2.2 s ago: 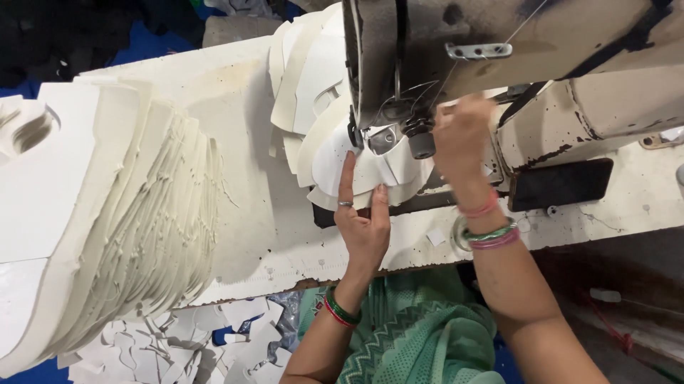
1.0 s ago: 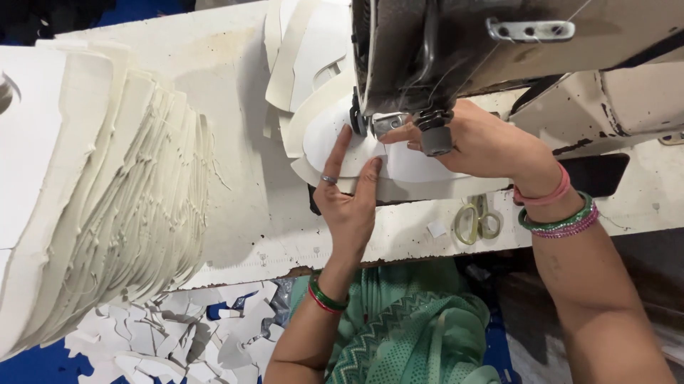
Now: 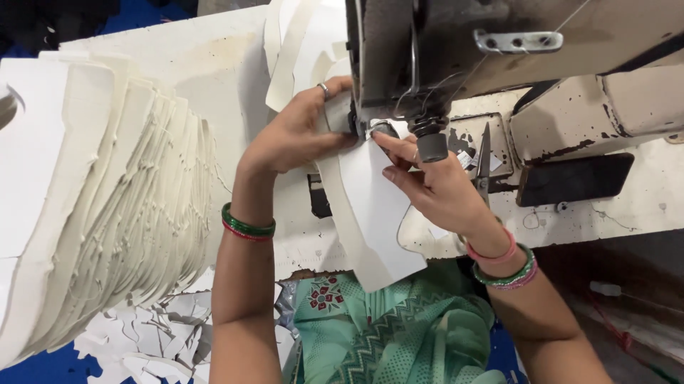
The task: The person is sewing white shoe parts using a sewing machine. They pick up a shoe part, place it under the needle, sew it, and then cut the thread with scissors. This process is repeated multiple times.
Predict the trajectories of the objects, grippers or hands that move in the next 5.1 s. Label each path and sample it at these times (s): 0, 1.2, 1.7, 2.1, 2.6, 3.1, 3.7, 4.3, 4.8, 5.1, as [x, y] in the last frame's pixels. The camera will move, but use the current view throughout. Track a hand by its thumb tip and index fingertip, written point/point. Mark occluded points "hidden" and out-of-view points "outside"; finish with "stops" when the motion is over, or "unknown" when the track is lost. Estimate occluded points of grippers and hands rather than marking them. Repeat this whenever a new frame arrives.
white shoe upper with cream lining: [369, 181] [371, 192] [355, 183] [357, 196] [357, 189] [360, 188] [357, 184] [350, 177] [350, 168] [349, 161]
left hand: [359, 141]/[369, 100] [358, 165]/[351, 164] [349, 167]/[322, 129] [361, 177]/[348, 170] [356, 157]/[346, 159] [356, 155]/[344, 137] [359, 143]/[348, 116] [357, 136]/[351, 107] [352, 194]/[346, 151] [353, 185]/[345, 136]
right hand: [387, 173]/[376, 136] [386, 186]/[381, 152] [376, 190]/[369, 157] [376, 190]/[370, 158] [375, 191]/[368, 164] [378, 190]/[370, 156] [375, 182]/[370, 146] [378, 189]/[383, 156] [380, 187]/[375, 170] [379, 181]/[380, 161]

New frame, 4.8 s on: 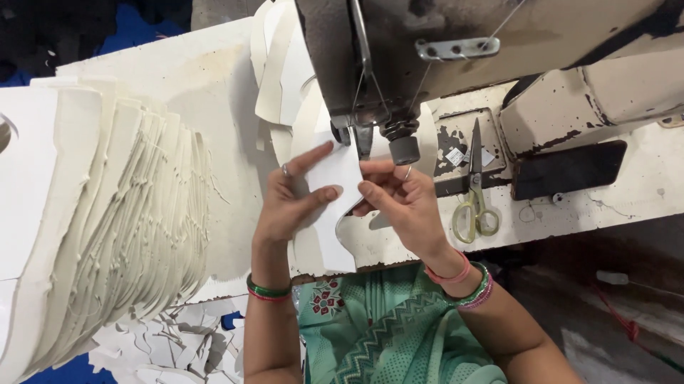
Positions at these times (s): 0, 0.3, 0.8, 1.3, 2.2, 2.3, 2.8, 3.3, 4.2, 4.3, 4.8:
white shoe upper with cream lining: [337, 169] [335, 162] [334, 151] [323, 135] [360, 180] [360, 180] [360, 180] [310, 179] [249, 152] stops
white shoe upper with cream lining: [32, 213] [32, 213] [32, 213] [32, 213] outside outside outside outside [466, 211] [499, 219] [365, 188]
left hand: [338, 193]/[331, 151] [337, 184]/[328, 137] [334, 168]/[324, 119] [329, 150]/[316, 101] outside outside outside outside [400, 334]/[402, 290] [461, 307]/[461, 260] [354, 202]/[349, 188]
right hand: [363, 185]/[358, 168] [362, 179]/[362, 160] [358, 163]/[369, 136] [371, 175]/[373, 167] [384, 269]/[382, 259] [386, 263]/[387, 258] [293, 288]/[284, 273] [361, 210]/[379, 154] [480, 275]/[478, 239] [504, 285]/[503, 265] [405, 214]/[413, 188]

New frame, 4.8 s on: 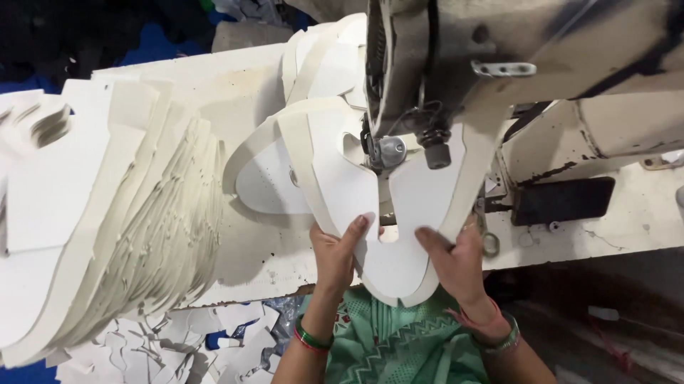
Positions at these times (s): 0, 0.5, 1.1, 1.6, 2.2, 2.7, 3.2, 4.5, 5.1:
white shoe upper with cream lining: [379, 208] [382, 200] [382, 193] [378, 168] [378, 168] [378, 168] [378, 168] [378, 168] [382, 189]
scissors with pale green handles: [483, 219] [483, 219] [483, 219] [480, 211] [464, 218] [455, 183] [472, 188] [468, 219] [474, 224]
left hand: [370, 220]/[364, 208] [366, 200]/[355, 185] [373, 194]/[354, 180] [293, 185]/[240, 178] outside unknown
right hand: [417, 234]/[426, 211] [424, 212]/[445, 180] [429, 203]/[456, 163] [476, 231]/[484, 215] [474, 240]/[470, 224] [464, 214]/[441, 188] [454, 213]/[448, 181] [443, 238]/[456, 215] [416, 215]/[417, 198]

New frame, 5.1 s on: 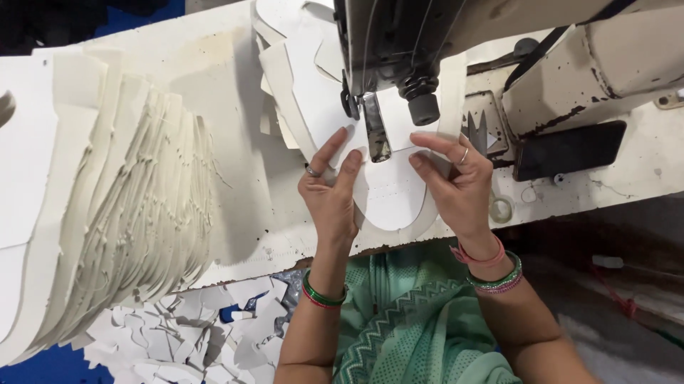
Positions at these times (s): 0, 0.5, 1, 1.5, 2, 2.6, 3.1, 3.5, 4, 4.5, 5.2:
white shoe upper with cream lining: [374, 133] [372, 126] [364, 118] [367, 124] [368, 121] [382, 127] [353, 130] [360, 131] [371, 137] [375, 143] [354, 164]
left hand: [359, 154]/[346, 133] [360, 144]/[341, 121] [355, 136]/[333, 105] [352, 125]/[333, 92] [337, 115]/[331, 80] [338, 87]/[357, 69] [322, 35]/[329, 13] [358, 183]/[300, 149] [372, 156]/[330, 116] [356, 147]/[321, 96] [331, 122]/[342, 66]
right hand: [414, 158]/[413, 139] [408, 146]/[417, 122] [402, 133]/[411, 103] [405, 124]/[410, 93] [403, 127]/[409, 90] [384, 174]/[407, 128] [394, 217]/[385, 199] [397, 120]/[403, 112] [396, 131]/[371, 123] [389, 135]/[363, 117] [366, 147]/[352, 114]

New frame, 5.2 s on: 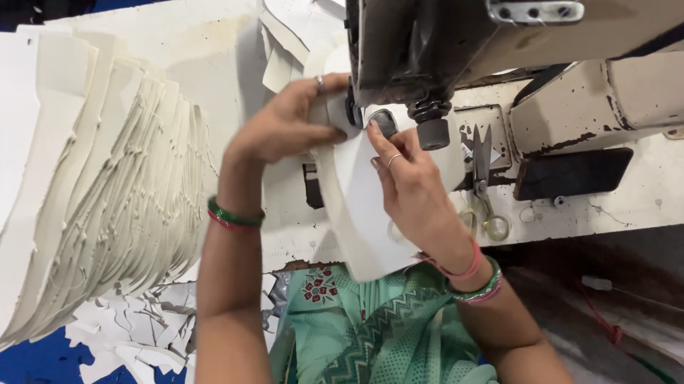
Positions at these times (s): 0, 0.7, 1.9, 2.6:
white shoe upper with cream lining: [363, 176] [354, 168] [348, 151] [337, 135]
left hand: [343, 133]/[358, 75] [360, 185]/[351, 136] [350, 158]/[345, 106] [347, 136]/[338, 83]
right hand: [377, 162]/[366, 128] [386, 186]/[384, 151] [374, 172]/[389, 134] [392, 176]/[395, 160]

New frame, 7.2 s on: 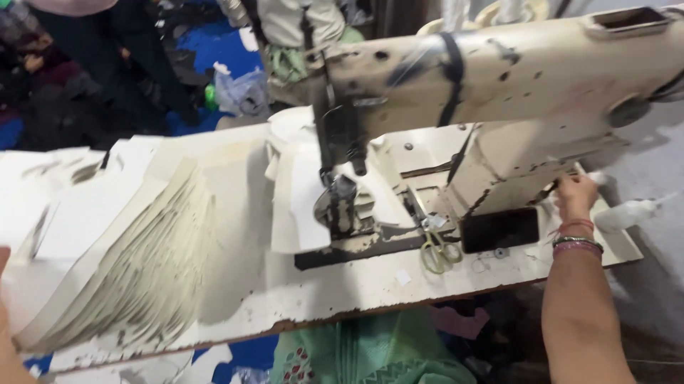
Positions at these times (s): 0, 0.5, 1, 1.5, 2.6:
white shoe upper with cream lining: hidden hidden [369, 351] [382, 307] [352, 284]
right hand: [562, 175]/[563, 179] [413, 321]/[408, 306] [402, 372]/[405, 338] [420, 343]/[435, 310] [374, 299]/[385, 267]

